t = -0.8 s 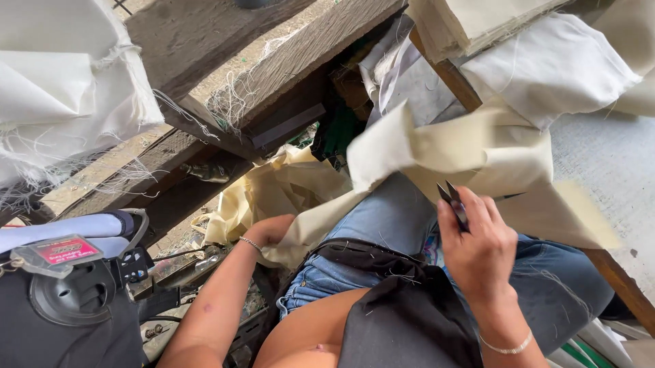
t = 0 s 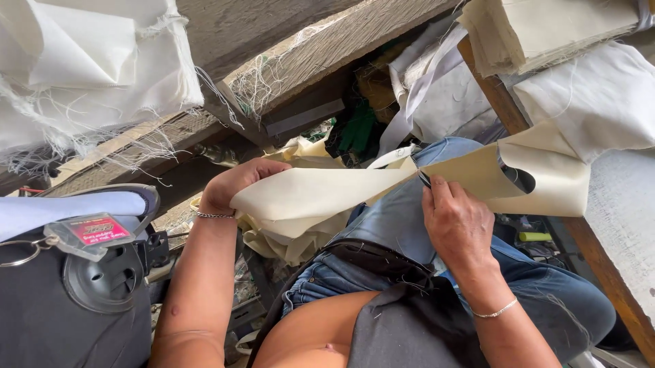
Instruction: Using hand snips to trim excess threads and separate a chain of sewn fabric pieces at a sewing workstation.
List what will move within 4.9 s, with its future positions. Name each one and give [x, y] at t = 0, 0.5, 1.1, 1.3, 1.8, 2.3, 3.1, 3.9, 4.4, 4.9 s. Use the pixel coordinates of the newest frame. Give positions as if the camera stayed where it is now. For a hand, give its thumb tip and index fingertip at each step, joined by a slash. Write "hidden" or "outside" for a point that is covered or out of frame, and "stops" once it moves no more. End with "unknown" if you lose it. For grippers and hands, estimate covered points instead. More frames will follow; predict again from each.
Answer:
black thread snips: [427, 182] [417, 178] [430, 264] [445, 271] [484, 253] [450, 246] [453, 197] [438, 267] [529, 269] [476, 212]
cream sewn fabric piece: [312, 194] [299, 189] hidden hidden hidden hidden hidden hidden hidden hidden
cream and white sewn fabric piece: [537, 164] [537, 164] [564, 171] [555, 176] [468, 228] [471, 223] [400, 205] hidden hidden hidden
cream sewn fabric piece: hidden hidden outside outside outside [653, 162] [562, 144] [522, 144] [456, 196] [429, 210]
left hand: [285, 207]/[300, 190] [266, 202]/[287, 176] [529, 144]/[510, 134] [484, 158]/[499, 143] [448, 252]/[483, 219] [441, 249]/[481, 222] [385, 209]/[387, 206] [428, 164]/[415, 132] [473, 176]/[469, 189] [458, 189]/[447, 207]
right hand: [428, 190]/[435, 180] [417, 186]/[423, 178] [426, 269]/[433, 258] [442, 275]/[449, 262] [480, 258]/[492, 245] [452, 254]/[458, 247] [455, 206]/[462, 198] [435, 274]/[443, 262] [514, 280]/[534, 267] [481, 222]/[492, 212]

